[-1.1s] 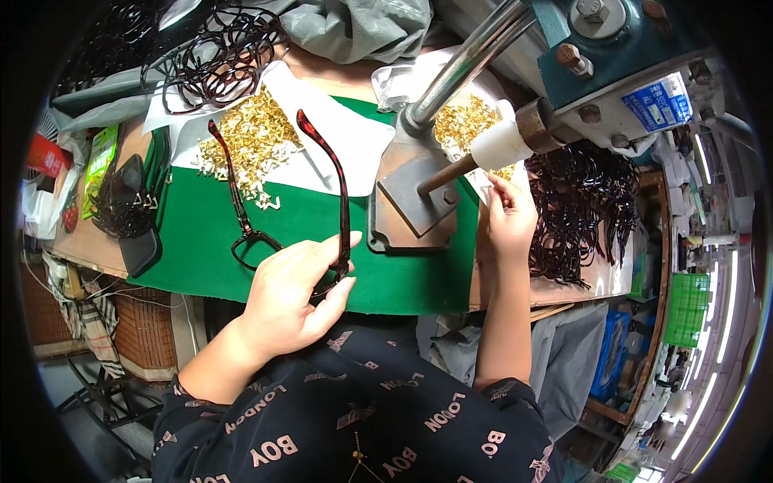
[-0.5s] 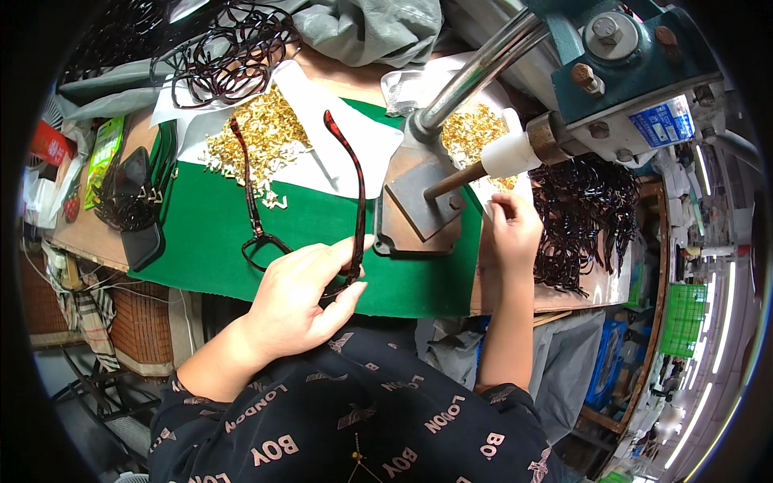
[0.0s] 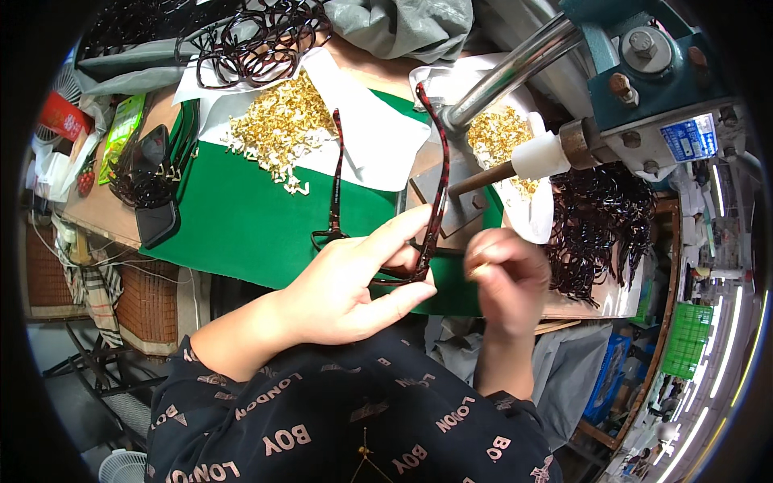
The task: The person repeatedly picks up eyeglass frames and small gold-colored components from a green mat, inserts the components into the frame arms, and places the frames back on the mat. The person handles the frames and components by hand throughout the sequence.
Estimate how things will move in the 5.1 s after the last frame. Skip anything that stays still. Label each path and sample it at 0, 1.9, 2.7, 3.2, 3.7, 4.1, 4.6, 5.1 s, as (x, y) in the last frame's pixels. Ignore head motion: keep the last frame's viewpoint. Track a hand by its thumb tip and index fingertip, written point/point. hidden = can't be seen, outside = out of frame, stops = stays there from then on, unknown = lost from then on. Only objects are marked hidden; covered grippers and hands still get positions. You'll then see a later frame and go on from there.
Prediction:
tortoiseshell eyeglass frame: (380, 229) (389, 208) (149, 190) hidden hidden hidden hidden hidden
tortoiseshell eyeglass frame: hidden hidden hidden hidden (168, 115) (74, 226) (237, 178) (280, 177)
left hand: (416, 292)/(431, 204) (466, 221)/(438, 124) (192, 201)/(159, 205) (216, 74)/(204, 58) (128, 102)/(156, 61) unknown

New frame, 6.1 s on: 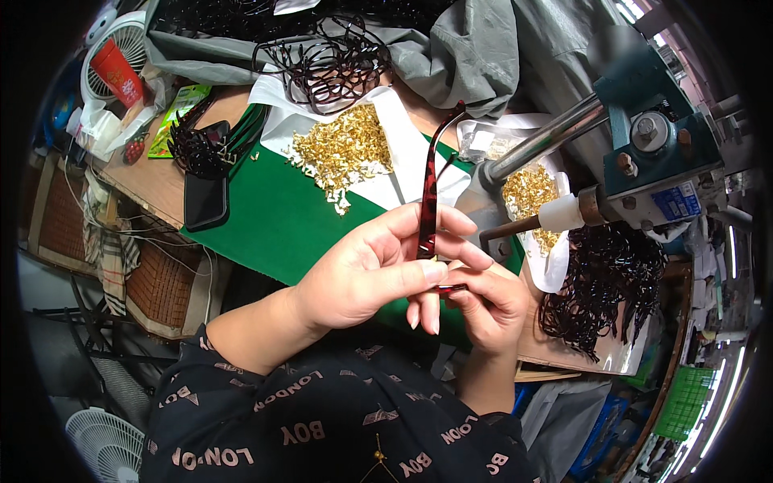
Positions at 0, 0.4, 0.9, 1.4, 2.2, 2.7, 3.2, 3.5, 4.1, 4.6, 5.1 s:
tortoiseshell eyeglass frame: (431, 229) (436, 231) (548, 208) (536, 191) (368, 235) (399, 250) (407, 250) (430, 259) (529, 210) (530, 206) (405, 225)
metal hand press lever: hidden hidden hidden (710, 260) (749, 219) (749, 219) (749, 219) (749, 219) (749, 219) (716, 271) hidden
small gold component: hidden hidden hidden hidden hidden (450, 279) (438, 289) (450, 296) (559, 232) hidden hidden
left hand: (439, 263)/(465, 227) (446, 267)/(474, 225) (579, 248)/(584, 178) (585, 244)/(590, 184) (361, 238)/(354, 176) (413, 302)/(434, 253) (427, 307)/(455, 243) (442, 314)/(471, 248) (573, 250)/(572, 183) (561, 245)/(563, 183) (448, 299)/(438, 193)
right hand: (441, 295)/(441, 280) (455, 293)/(454, 278) (573, 250)/(570, 237) unknown

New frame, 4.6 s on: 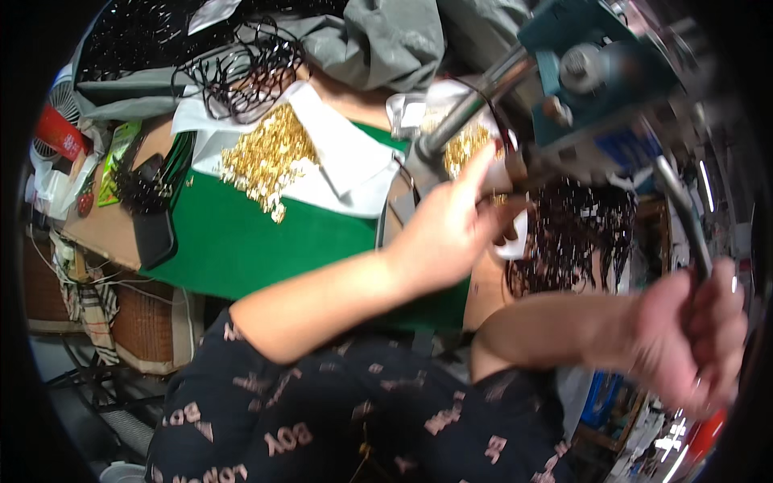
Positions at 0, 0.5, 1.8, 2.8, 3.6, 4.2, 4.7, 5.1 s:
tortoiseshell eyeglass frame: (459, 175) (317, 226) hidden hidden hidden hidden hidden hidden
tortoiseshell eyeglass frame: hidden hidden hidden hidden hidden (267, 75) (163, 162) (145, 242)
stack of dark eyeglass frames: (150, 179) (150, 179) (168, 251) hidden hidden hidden hidden hidden
metal hand press lever: (688, 217) (743, 165) hidden hidden hidden hidden hidden hidden
left hand: (501, 210)/(493, 143) (377, 291)/(344, 185) (125, 279)/(135, 214) (258, 276)/(260, 251) (245, 119)/(245, 105) (252, 60)/(255, 59) (121, 124)/(111, 71) (91, 225)/(95, 165)
right hand: (732, 375)/(709, 356) (368, 230)/(360, 243) (207, 342)/(195, 252) (595, 270)/(593, 264) (369, 270)/(365, 256) (298, 221)/(303, 212) (311, 232)/(314, 224) (294, 218)/(296, 210)

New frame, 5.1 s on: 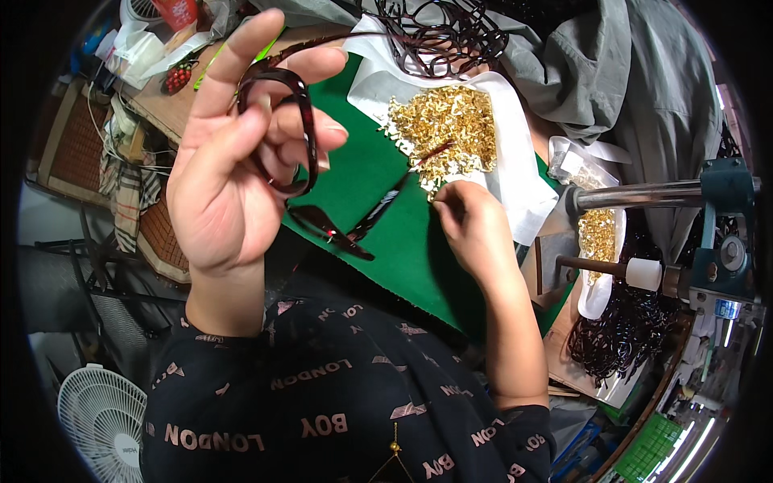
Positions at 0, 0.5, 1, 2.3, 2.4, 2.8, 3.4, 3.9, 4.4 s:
tortoiseshell eyeglass frame: (320, 175) (480, 239) (522, 265) (662, 278) (664, 280) (471, 246) (471, 255) (579, 331) (580, 320)
small gold component: hidden (485, 277) (508, 289) hidden hidden hidden hidden hidden hidden
left hand: (229, 105)/(271, 24) (469, 294)/(505, 216) (496, 310)/(530, 256) (655, 294)/(665, 258) (649, 291)/(659, 252) (430, 186)/(441, 167) (467, 288)/(482, 267) (531, 364)/(568, 294) (535, 343)/(572, 281)
right hand: (442, 207)/(448, 201) (488, 286)/(501, 273) (512, 293)/(532, 281) unknown

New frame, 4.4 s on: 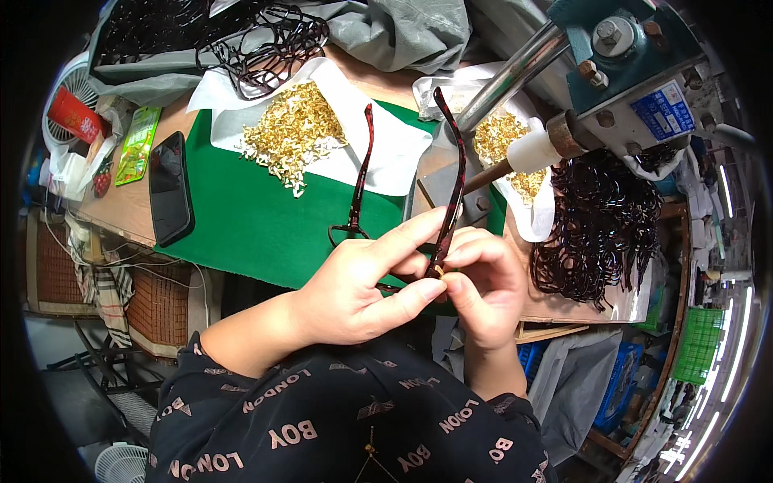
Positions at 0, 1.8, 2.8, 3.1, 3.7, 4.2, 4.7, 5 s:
tortoiseshell eyeglass frame: (401, 235) (463, 130) (158, 168) stops
tortoiseshell eyeglass frame: hidden hidden (316, 93) (319, 100) (247, 137) (174, 190) (314, 196) (349, 216)
left hand: (425, 288)/(437, 204) (498, 178)/(492, 120) (287, 89)/(287, 79) (314, 99)/(304, 83) outside (129, 118)/(141, 96) (350, 254)/(355, 171) (382, 263)/(399, 222)

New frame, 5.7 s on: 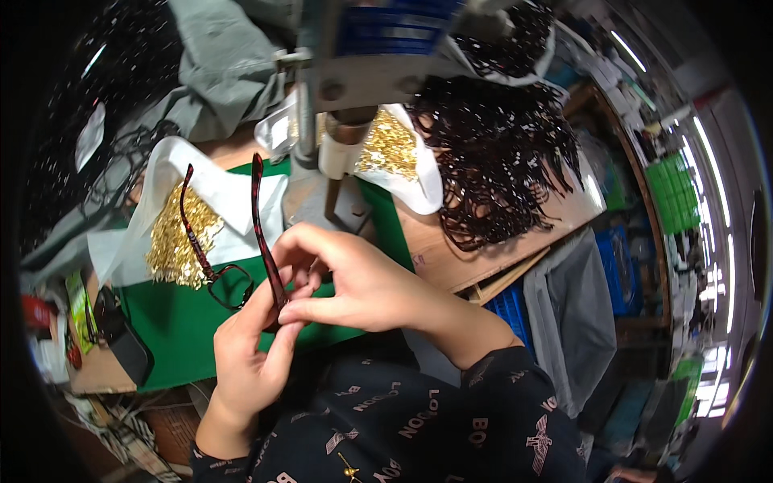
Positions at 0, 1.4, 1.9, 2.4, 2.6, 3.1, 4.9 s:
tortoiseshell eyeglass frame: (245, 272) (319, 162) (222, 304) (220, 308) (207, 331) (212, 312) (298, 265)
left hand: (298, 323)/(287, 269) (372, 152)/(366, 108) (163, 300)/(170, 274) (276, 308)/(260, 287) (281, 322)/(275, 302) (292, 339)/(273, 299) (355, 309)/(318, 204)

